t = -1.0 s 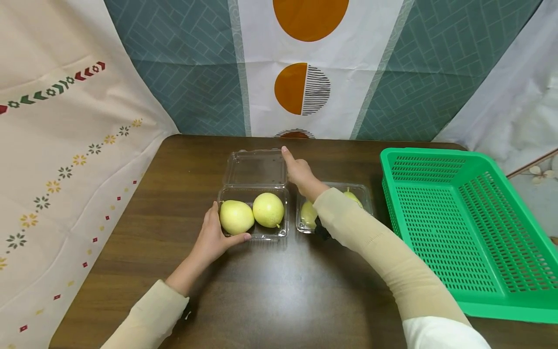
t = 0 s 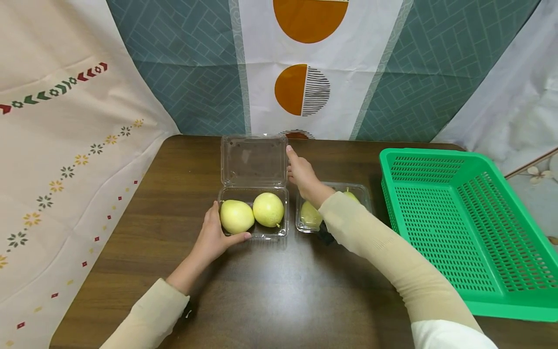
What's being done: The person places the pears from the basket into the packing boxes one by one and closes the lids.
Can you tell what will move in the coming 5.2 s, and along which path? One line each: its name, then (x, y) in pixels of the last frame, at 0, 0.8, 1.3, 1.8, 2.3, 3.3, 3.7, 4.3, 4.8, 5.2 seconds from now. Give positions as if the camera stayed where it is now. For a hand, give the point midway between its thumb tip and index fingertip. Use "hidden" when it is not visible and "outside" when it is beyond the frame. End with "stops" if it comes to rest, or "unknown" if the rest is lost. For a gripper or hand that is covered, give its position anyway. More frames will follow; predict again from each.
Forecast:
clear plastic clamshell box: (254, 198) (253, 198) (252, 199) (252, 201) (251, 203) (251, 209) stops
right hand: (286, 152) (286, 156) (287, 159) (285, 163) (282, 173) (280, 192) (281, 196) (281, 216) (281, 228) (278, 232)

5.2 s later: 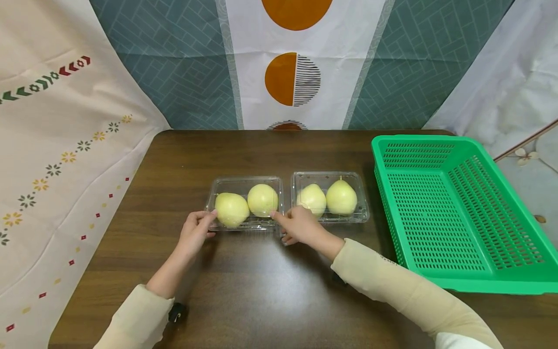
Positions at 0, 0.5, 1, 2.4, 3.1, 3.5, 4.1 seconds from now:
left hand: (208, 213) (207, 216) (205, 219) (209, 225) stops

